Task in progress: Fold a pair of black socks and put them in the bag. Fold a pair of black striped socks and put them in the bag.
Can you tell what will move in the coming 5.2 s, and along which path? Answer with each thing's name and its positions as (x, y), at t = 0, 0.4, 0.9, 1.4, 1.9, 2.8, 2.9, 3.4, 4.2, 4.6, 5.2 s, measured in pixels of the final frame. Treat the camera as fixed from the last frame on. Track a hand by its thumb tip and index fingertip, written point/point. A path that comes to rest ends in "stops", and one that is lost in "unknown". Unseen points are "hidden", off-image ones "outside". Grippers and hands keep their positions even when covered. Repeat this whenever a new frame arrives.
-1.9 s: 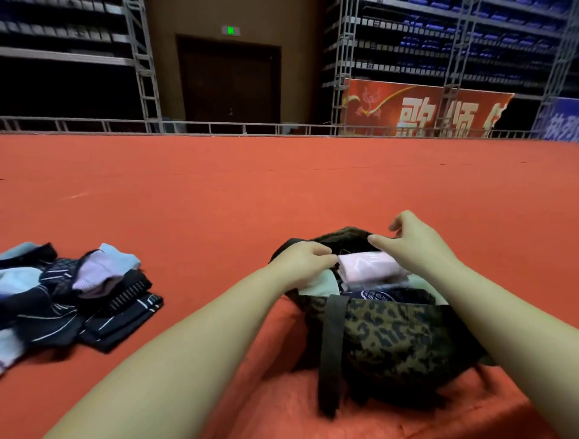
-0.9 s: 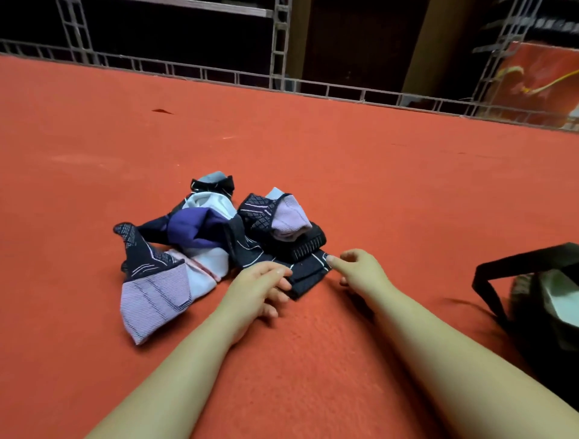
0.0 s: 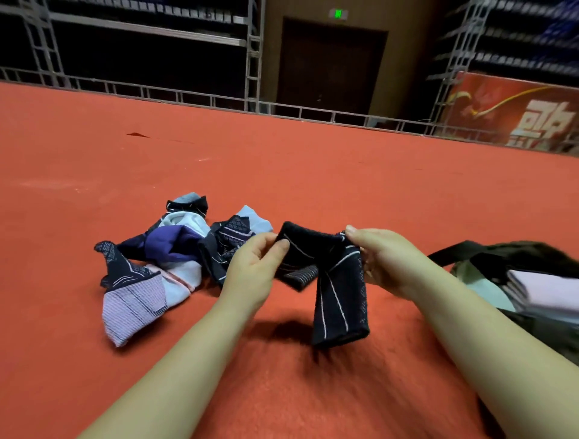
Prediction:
black sock with white lines: (329, 267) (346, 317) (323, 280) (326, 328) (327, 290) (325, 365) (325, 365) (376, 320) outside outside outside
left hand: (286, 242)/(293, 248) (302, 222)/(304, 228) (304, 249)/(297, 219) (301, 322)/(306, 301) (309, 293)/(310, 285) (306, 340)/(296, 342) (305, 343)/(290, 343) (350, 292)/(339, 300) (575, 275)/(573, 285) outside/(554, 329) (422, 295)/(410, 302)
right hand: (337, 230)/(338, 243) (368, 288)/(336, 291) (355, 242)/(362, 250) (351, 325)/(343, 302) (354, 306)/(350, 293) (347, 351)/(351, 356) (344, 350)/(350, 350) (398, 300)/(405, 308) outside outside (450, 272)/(452, 276)

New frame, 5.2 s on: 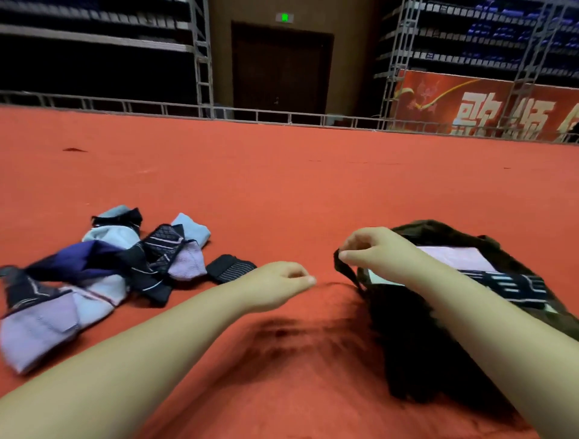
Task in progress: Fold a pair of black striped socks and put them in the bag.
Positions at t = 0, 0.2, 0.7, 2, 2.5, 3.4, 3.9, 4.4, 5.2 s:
small black striped sock: (231, 269) (231, 269) (224, 273) (231, 225) (238, 348) (236, 363) (235, 349) (249, 348) (536, 253)
left hand: (318, 277)/(314, 285) (247, 304)/(246, 311) (204, 298)/(203, 307) (216, 207)/(222, 190) (222, 346)/(222, 327) (219, 387)/(235, 355) (227, 334)/(208, 357) (245, 341)/(236, 340) (492, 270)/(477, 256)
right hand: (337, 253)/(340, 256) (270, 279)/(275, 280) (233, 270)/(242, 267) (237, 199)/(233, 205) (246, 330)/(265, 352) (254, 391)/(249, 370) (243, 325)/(248, 330) (259, 324)/(264, 334) (552, 253)/(548, 254)

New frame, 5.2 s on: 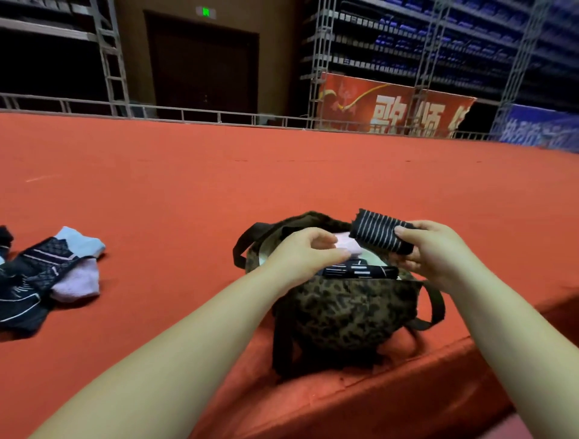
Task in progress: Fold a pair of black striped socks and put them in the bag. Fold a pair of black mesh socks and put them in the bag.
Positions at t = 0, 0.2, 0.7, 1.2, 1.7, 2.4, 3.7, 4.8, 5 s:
black sock with white lines: (360, 272) (361, 269) (348, 268) (342, 274) (342, 274) (342, 274) hidden hidden hidden
small black striped sock: (382, 232) (386, 241) (368, 232) (340, 266) (330, 259) (340, 257) hidden hidden hidden
black mesh sock with lilac lines: (61, 269) (61, 269) (61, 269) (61, 269) (61, 269) (61, 269) (61, 269) (121, 285) (121, 293)
left hand: (346, 249)/(340, 239) (345, 271)/(337, 276) (332, 260)/(313, 263) (329, 250)/(324, 269) (325, 253)/(319, 238) (327, 233)/(318, 222) (2, 329)/(9, 331) (94, 295)/(90, 290) (87, 293)/(81, 290)
right hand: (394, 230)/(391, 231) (399, 241)/(395, 241) (379, 231)/(377, 232) (343, 257)/(357, 260) (328, 236)/(327, 222) (345, 207)/(337, 214) (71, 271)/(90, 248) (114, 270)/(85, 308) (119, 261)/(114, 273)

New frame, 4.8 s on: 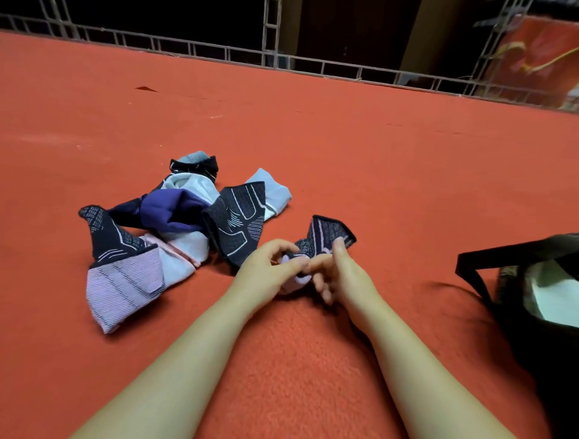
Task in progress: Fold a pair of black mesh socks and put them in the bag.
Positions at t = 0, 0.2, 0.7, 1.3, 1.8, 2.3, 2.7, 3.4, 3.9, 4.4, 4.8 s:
black mesh sock with lilac lines: (317, 249) (317, 259) (303, 260) (305, 252) (319, 252) (324, 264) (318, 293) (310, 313) (326, 285) (318, 284) (325, 272)
left hand: (310, 259)/(303, 250) (301, 253)/(298, 249) (290, 241)/(279, 234) (253, 224)/(247, 216) (292, 238)/(273, 206) (262, 208)/(236, 183) (258, 217)/(221, 180) (277, 234)/(265, 210) (263, 217)/(246, 204) (303, 264)/(282, 206) (308, 230)/(307, 196)
right hand: (332, 236)/(300, 270) (350, 230)/(333, 241) (318, 249)/(313, 252) (327, 240)/(324, 247) (343, 232)/(328, 248) (351, 257)/(325, 274) (360, 289)/(316, 290) (307, 288)/(320, 286) (337, 257)/(323, 250) (346, 257)/(350, 219) (349, 251)/(350, 223)

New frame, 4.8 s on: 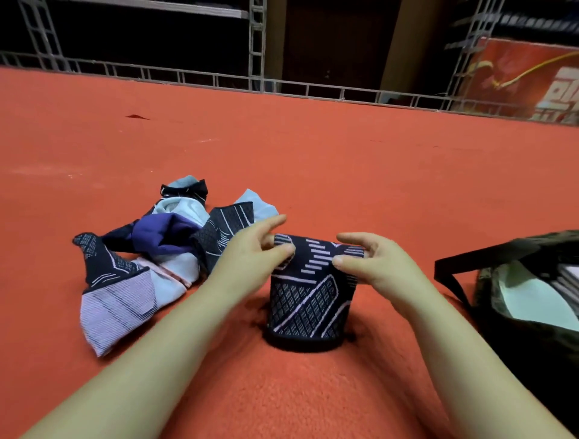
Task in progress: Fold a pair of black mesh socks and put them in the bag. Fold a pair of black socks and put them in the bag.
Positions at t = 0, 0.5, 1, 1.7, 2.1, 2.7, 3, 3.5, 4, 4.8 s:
black mesh sock with lilac lines: (312, 285) (294, 292) (297, 328) (298, 355) (329, 328) outside outside outside outside outside
black sock with white lines: (224, 229) (224, 229) (224, 229) (224, 229) (224, 229) (224, 229) (224, 229) (224, 229) (224, 229) (232, 241)
left hand: (292, 245)/(290, 214) (273, 312)/(268, 304) (267, 317)/(258, 324) (285, 353)/(261, 349) (312, 302)/(305, 306) outside outside outside outside/(578, 253) (179, 263)/(183, 263)
right hand: (332, 263)/(332, 237) (320, 315)/(310, 291) (328, 323)/(330, 330) (308, 335)/(337, 342) (351, 316)/(360, 314) outside outside outside outside (222, 260)/(227, 266)

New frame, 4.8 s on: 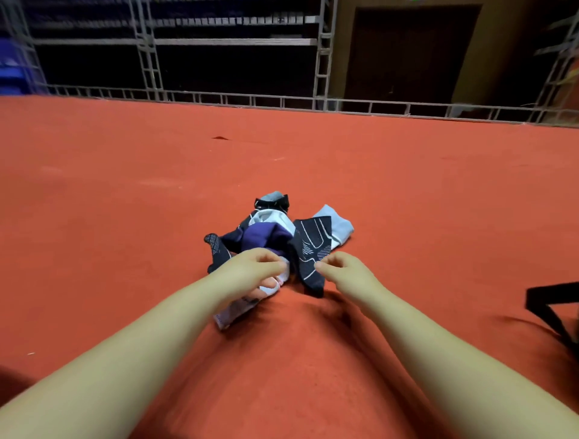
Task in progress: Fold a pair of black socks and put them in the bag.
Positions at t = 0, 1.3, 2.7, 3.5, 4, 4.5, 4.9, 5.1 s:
black sock with white lines: (312, 251) (392, 277) (390, 362) (385, 360) (396, 367) (388, 376) (465, 343) (573, 339)
left hand: (284, 264)/(286, 265) (377, 214)/(378, 208) (380, 343)/(384, 338) (392, 417)/(392, 352) (403, 362)/(406, 371) (389, 382)/(373, 360) (485, 338)/(479, 332) outside
right hand: (313, 266)/(318, 271) (418, 197)/(411, 200) (412, 326)/(425, 316) (427, 389)/(421, 385) (424, 367)/(430, 349) (409, 369)/(435, 380) (533, 360)/(533, 338) outside

